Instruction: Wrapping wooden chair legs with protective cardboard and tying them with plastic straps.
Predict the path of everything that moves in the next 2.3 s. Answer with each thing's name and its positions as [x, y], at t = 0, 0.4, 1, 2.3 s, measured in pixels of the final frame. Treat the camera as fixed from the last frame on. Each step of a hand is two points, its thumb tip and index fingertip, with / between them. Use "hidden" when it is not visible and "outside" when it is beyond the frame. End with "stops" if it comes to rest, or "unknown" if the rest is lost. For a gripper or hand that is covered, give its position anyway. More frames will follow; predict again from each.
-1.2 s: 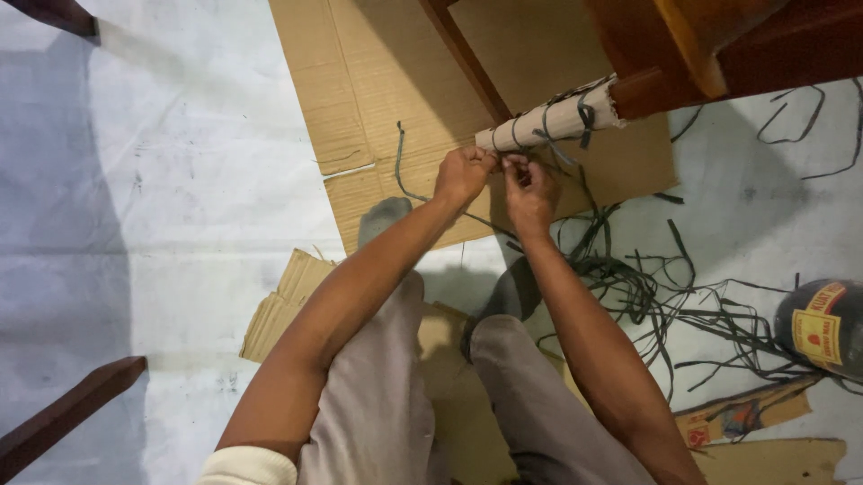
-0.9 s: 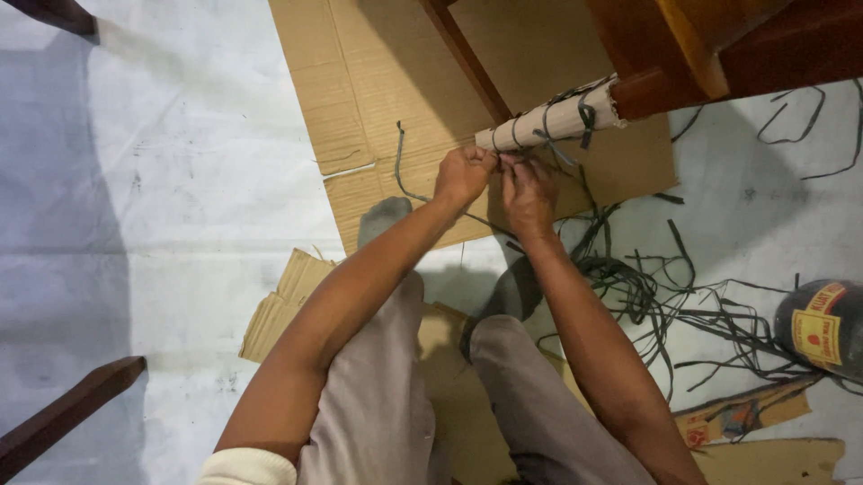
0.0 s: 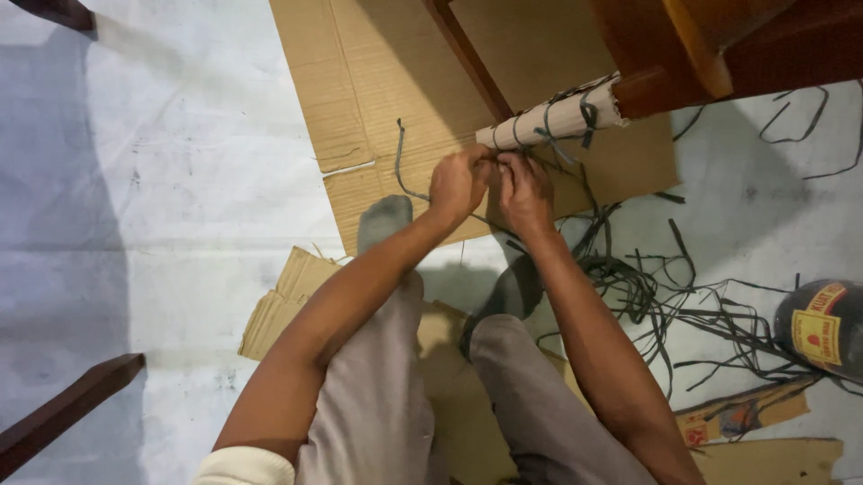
black plastic tying strap: [495, 155] [496, 157] [498, 158] [497, 174]
left hand: [488, 166]/[490, 155] [492, 160]/[492, 154] [494, 151]/[489, 147] [499, 161]/[505, 168]
right hand: [504, 168]/[503, 159] [504, 168]/[509, 167] [506, 170]/[507, 171] [501, 185]/[499, 185]

